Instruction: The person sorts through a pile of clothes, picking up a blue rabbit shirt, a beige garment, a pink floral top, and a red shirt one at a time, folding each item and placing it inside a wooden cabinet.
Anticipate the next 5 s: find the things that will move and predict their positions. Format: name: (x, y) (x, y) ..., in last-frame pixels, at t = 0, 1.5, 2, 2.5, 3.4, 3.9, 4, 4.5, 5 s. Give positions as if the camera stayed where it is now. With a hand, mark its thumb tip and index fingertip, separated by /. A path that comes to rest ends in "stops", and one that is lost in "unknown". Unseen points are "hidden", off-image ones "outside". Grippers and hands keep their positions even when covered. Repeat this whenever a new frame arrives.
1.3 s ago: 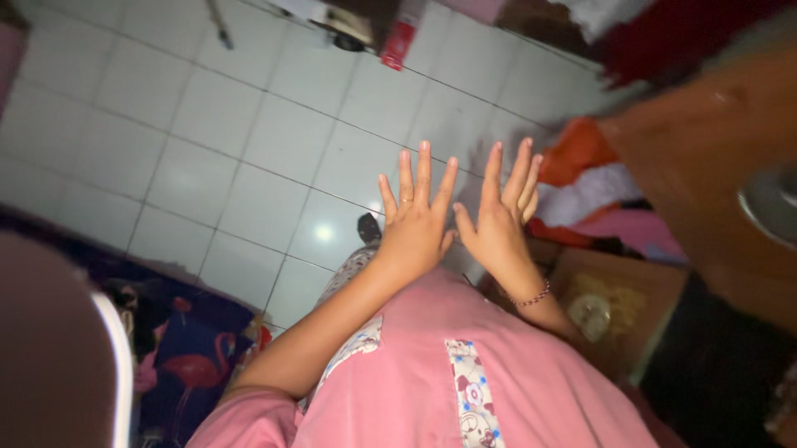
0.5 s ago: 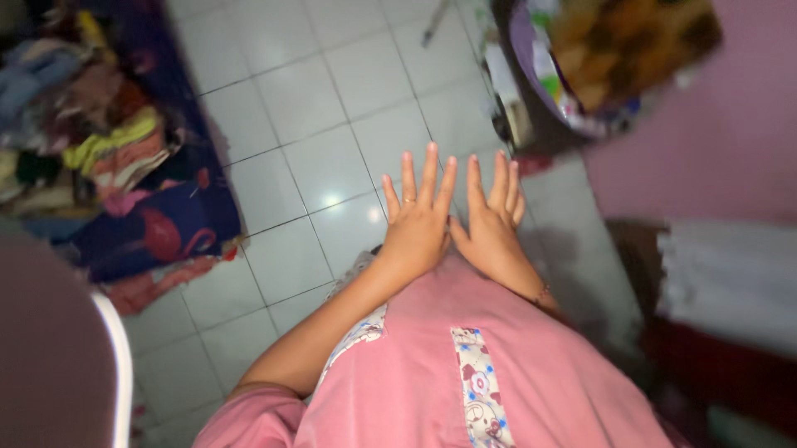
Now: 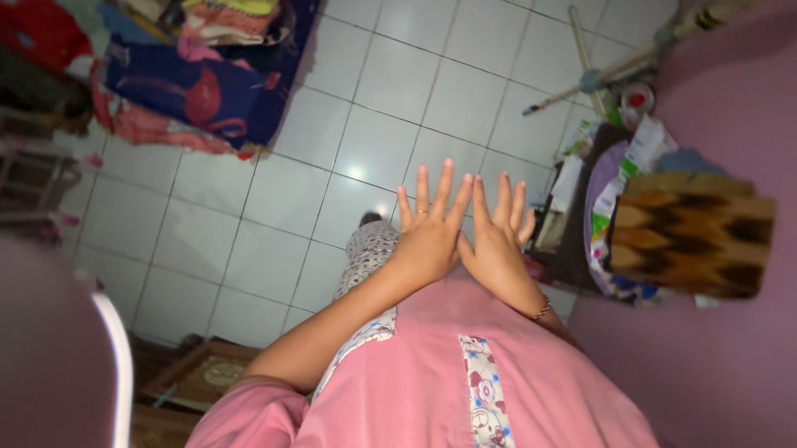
left hand: (458, 240)/(467, 177) outside outside outside outside outside outside outside outside
right hand: (458, 237)/(476, 182) outside outside outside outside outside outside outside outside

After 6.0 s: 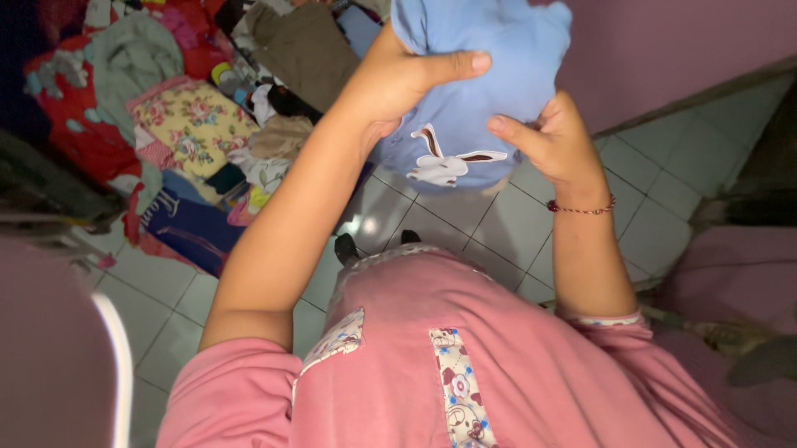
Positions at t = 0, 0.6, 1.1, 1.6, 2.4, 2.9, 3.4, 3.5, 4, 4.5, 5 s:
blue rabbit shirt: (473, 100) (444, 68) (466, 44) (486, 93) (544, 73) (493, 132) (510, 166) (514, 173) (483, 124) (473, 82) (457, 83)
right hand: (491, 128)/(490, 93) (520, 142)/(529, 129) (583, 99)/(594, 92) (548, 114)/(542, 72) (607, 78)/(585, 61) (623, 97)/(602, 73) (585, 116)/(586, 88) (563, 113)/(559, 88) (465, 194)/(472, 182) (474, 161)/(483, 139) (437, 168)/(457, 139)

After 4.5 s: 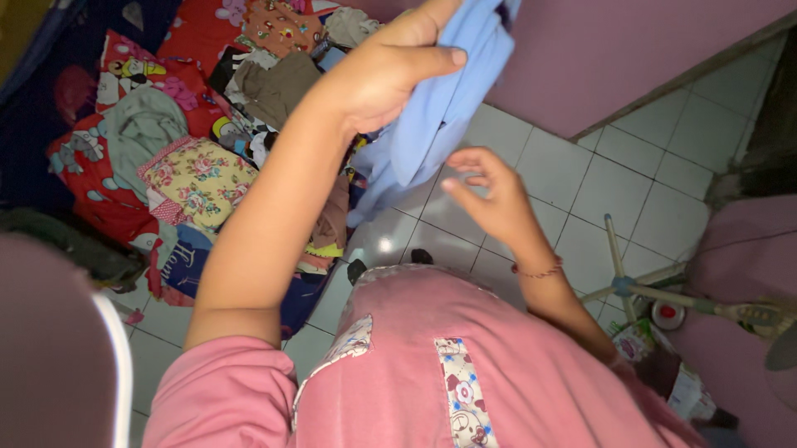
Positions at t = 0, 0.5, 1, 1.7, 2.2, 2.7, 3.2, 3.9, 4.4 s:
blue rabbit shirt: (438, 109) (422, 114) (379, 134) (331, 150) (331, 121) (314, 128) (325, 122) (315, 137) hidden
left hand: (460, 58)/outside (424, 26)/outside (377, 1)/(385, 17) outside/(267, 50) outside/(242, 32) outside/(228, 53) (208, 26)/(256, 82) unknown
right hand: (449, 183)/(455, 161) (413, 195)/(429, 166) (402, 226)/(405, 226) (406, 265)/(396, 255) (382, 245)/(385, 235) (409, 176)/(410, 163) (361, 164)/(364, 137) (421, 158)/(423, 155) (416, 166)/(417, 164)

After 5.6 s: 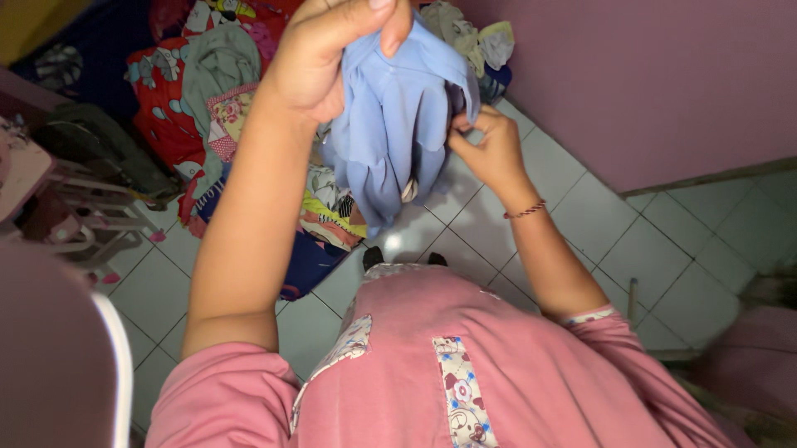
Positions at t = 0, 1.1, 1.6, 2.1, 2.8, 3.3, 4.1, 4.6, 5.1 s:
blue rabbit shirt: (398, 118) (404, 110) (398, 115) (438, 116) (452, 69) (508, 114) (407, 183) (406, 246) (399, 237)
right hand: (450, 132)/(452, 124) (434, 172)/(426, 164) (497, 134)/(504, 120) (563, 127)/(576, 105) (617, 85)/(598, 85) (641, 43)/(633, 13) (471, 216)/(423, 198) (453, 274)/(428, 261) (447, 201)/(432, 181)

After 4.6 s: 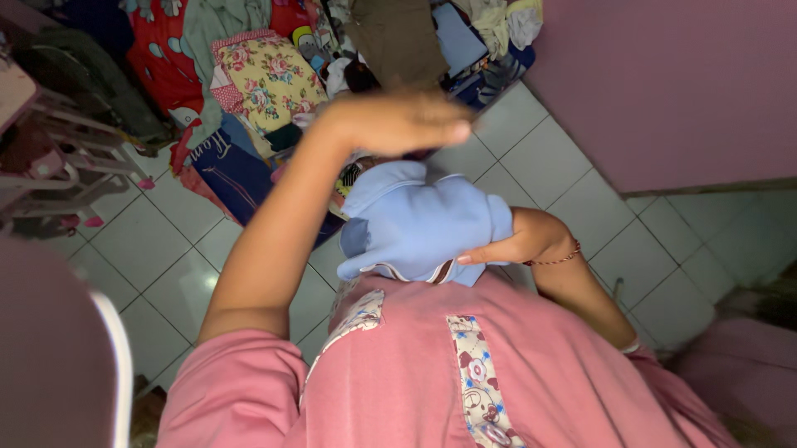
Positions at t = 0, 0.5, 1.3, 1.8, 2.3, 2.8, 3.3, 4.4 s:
blue rabbit shirt: (423, 227) (414, 216) (457, 135) (366, 189) (427, 162) (423, 178) (365, 240) outside
left hand: (454, 138)/(453, 124) (390, 198)/(426, 216) (382, 158)/(359, 118) (359, 120)/(391, 110) (360, 131)/(389, 120) (392, 152)/(415, 137) (344, 240)/(362, 219) outside
right hand: (468, 261)/(444, 245) (473, 185)/(458, 162) (465, 118)/(456, 93) (386, 288)/(368, 267) (432, 119)/(425, 92) (403, 205)/(401, 137) (395, 235)/(384, 217) outside

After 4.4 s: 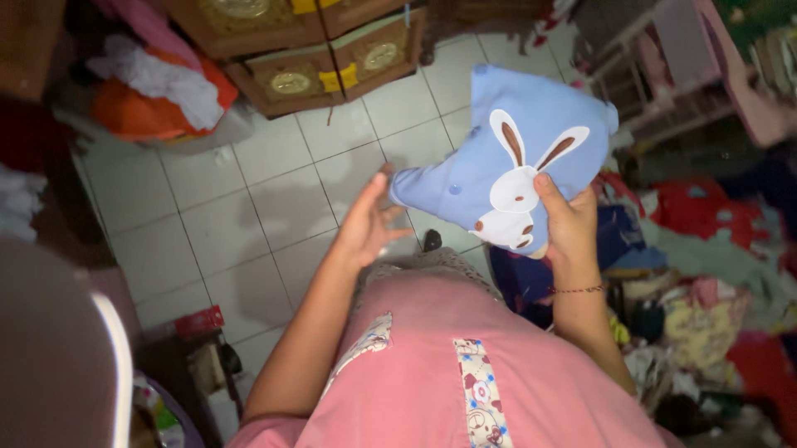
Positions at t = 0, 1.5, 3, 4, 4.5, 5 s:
blue rabbit shirt: (517, 159) outside outside outside hidden hidden
left hand: (379, 173)/(392, 166) outside outside outside (294, 12)/(252, 52) (296, 134)/(300, 195)
right hand: (538, 178)/(542, 157) outside outside outside outside (295, 137)/(261, 181)

